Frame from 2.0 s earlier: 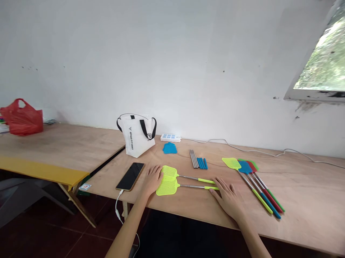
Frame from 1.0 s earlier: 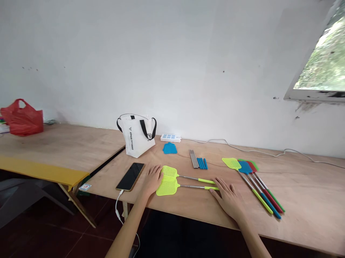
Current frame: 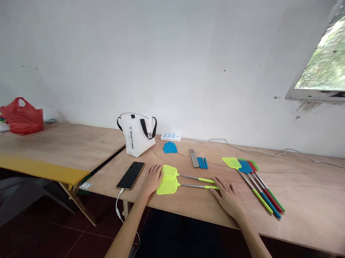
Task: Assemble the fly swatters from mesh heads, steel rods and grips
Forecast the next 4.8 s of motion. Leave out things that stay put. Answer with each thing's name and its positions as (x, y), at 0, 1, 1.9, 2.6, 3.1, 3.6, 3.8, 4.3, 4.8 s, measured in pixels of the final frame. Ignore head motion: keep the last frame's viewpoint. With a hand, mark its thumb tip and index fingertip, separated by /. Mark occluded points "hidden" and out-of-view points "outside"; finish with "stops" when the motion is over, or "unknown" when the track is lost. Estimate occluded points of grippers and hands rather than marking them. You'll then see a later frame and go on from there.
lime green telescopic fly swatter: (188, 186) (188, 186) (189, 185) (191, 186) (196, 197) (203, 188) (203, 189) (198, 188) (200, 184)
left hand: (163, 172)/(164, 166) (163, 172)/(164, 167) (183, 177)/(185, 178) (191, 185)/(187, 190) (196, 195)/(189, 198) (192, 187)/(185, 191) (191, 186)/(184, 191) (186, 185)/(179, 187) (184, 182)/(174, 185)
right hand: (212, 189)/(212, 179) (213, 187)/(215, 191) (215, 188)/(215, 188) (204, 191)/(203, 190) (196, 196)/(198, 202) (215, 193)/(217, 198) (216, 193)/(217, 197) (211, 191)/(217, 199) (216, 186)/(225, 193)

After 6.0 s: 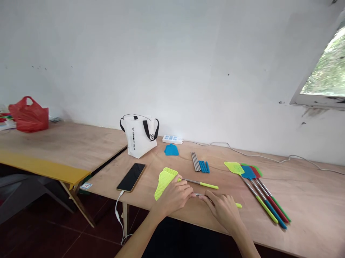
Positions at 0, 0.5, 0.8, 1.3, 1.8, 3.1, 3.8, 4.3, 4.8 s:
lime green telescopic fly swatter: (197, 195) (196, 195) (199, 186) (205, 184) (202, 184) (194, 195) (204, 186) (206, 185) (205, 182)
left hand: (196, 193)/(189, 197) (197, 196)/(189, 197) (181, 183)/(178, 187) (176, 179)/(173, 184) (175, 177)/(172, 183) (191, 197)/(184, 198) (178, 184)/(173, 189) (176, 182)/(172, 188) (173, 176)/(172, 182)
right hand: (204, 195)/(209, 203) (202, 196)/(207, 202) (220, 189)/(220, 193) (246, 192)/(246, 191) (238, 191)/(236, 192) (203, 195)/(203, 201) (231, 188)/(232, 190) (243, 191)/(243, 189) (243, 190)/(243, 187)

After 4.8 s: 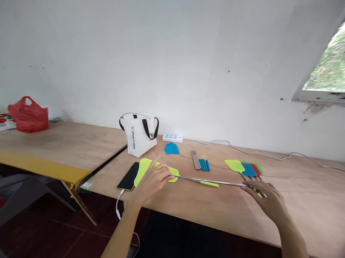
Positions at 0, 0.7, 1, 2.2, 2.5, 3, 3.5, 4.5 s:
lime green telescopic fly swatter: (206, 181) (204, 181) (206, 181) (199, 188) (197, 191) (191, 190) stops
left hand: (173, 175)/(173, 181) (171, 174)/(170, 181) (169, 173)/(167, 180) (194, 187)/(188, 194) (196, 190)/(190, 197) (190, 188)/(184, 192) (185, 187)/(184, 187) (186, 187)/(184, 187)
right hand: (244, 189)/(244, 185) (244, 189)/(243, 188) (253, 191)/(250, 189) (212, 191)/(212, 193) (205, 193)/(204, 195) (200, 192)/(197, 191) stops

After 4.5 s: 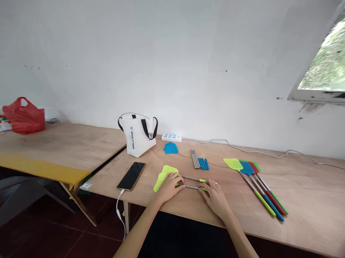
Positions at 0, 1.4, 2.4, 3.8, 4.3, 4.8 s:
lime green telescopic fly swatter: (190, 178) (197, 168) (194, 185) (205, 179) (195, 185) (193, 187)
left hand: (185, 186)/(183, 186) (187, 186)/(185, 187) (191, 186)/(186, 189) (176, 176)/(173, 180) (190, 184)/(185, 190) (192, 189)/(187, 192)
right hand: (201, 188)/(199, 188) (220, 179)/(218, 182) (201, 187)/(203, 191) (241, 187)/(238, 184) (206, 187)/(207, 192) (198, 189)/(199, 197)

